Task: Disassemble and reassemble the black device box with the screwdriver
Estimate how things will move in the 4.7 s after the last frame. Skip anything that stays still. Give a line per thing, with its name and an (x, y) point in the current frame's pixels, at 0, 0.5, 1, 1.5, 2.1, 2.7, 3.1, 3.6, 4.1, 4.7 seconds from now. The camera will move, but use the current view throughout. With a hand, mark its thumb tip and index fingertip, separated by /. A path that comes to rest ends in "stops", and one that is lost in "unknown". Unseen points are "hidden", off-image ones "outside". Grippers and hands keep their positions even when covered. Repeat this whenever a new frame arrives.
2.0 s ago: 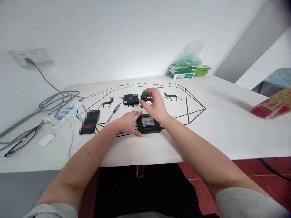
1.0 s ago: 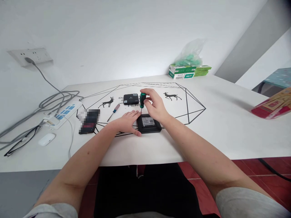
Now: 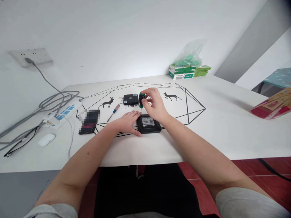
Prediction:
right hand: (143, 100)/(140, 94) (143, 101)/(140, 90) (141, 101)/(139, 88) (142, 100)/(141, 89) (144, 100)/(140, 90) (144, 101)/(140, 91) (143, 100)/(139, 91) (144, 99)/(141, 90) (143, 100)/(137, 91) (146, 99)/(137, 93)

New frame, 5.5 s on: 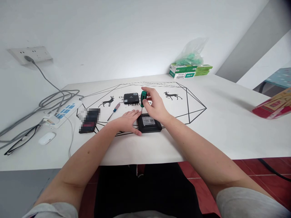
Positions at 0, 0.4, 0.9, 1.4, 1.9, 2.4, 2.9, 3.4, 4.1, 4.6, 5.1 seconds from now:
green and black screwdriver: (143, 99) (142, 100) (143, 99) (144, 97) (142, 99) (143, 99) (145, 97) (145, 96) (149, 97) (143, 100) (143, 101)
black device box with label: (149, 123) (149, 123) (149, 123) (149, 123) (149, 123) (149, 123) (149, 122) (149, 123) (149, 123) (146, 117) (145, 117)
right hand: (145, 100)/(140, 89) (147, 98)/(139, 92) (141, 100)/(142, 91) (143, 99)/(144, 90) (142, 100)/(138, 90) (143, 101)/(140, 90) (145, 99)/(143, 88) (146, 96)/(148, 85) (147, 97)/(148, 87) (141, 101)/(142, 92) (141, 101)/(141, 92)

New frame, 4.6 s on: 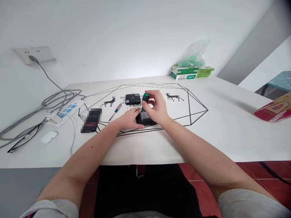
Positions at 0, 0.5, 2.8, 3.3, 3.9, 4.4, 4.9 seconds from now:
right hand: (143, 102)/(144, 93) (143, 102)/(143, 93) (144, 102)/(139, 97) (141, 102)/(141, 98) (145, 102)/(138, 98) stops

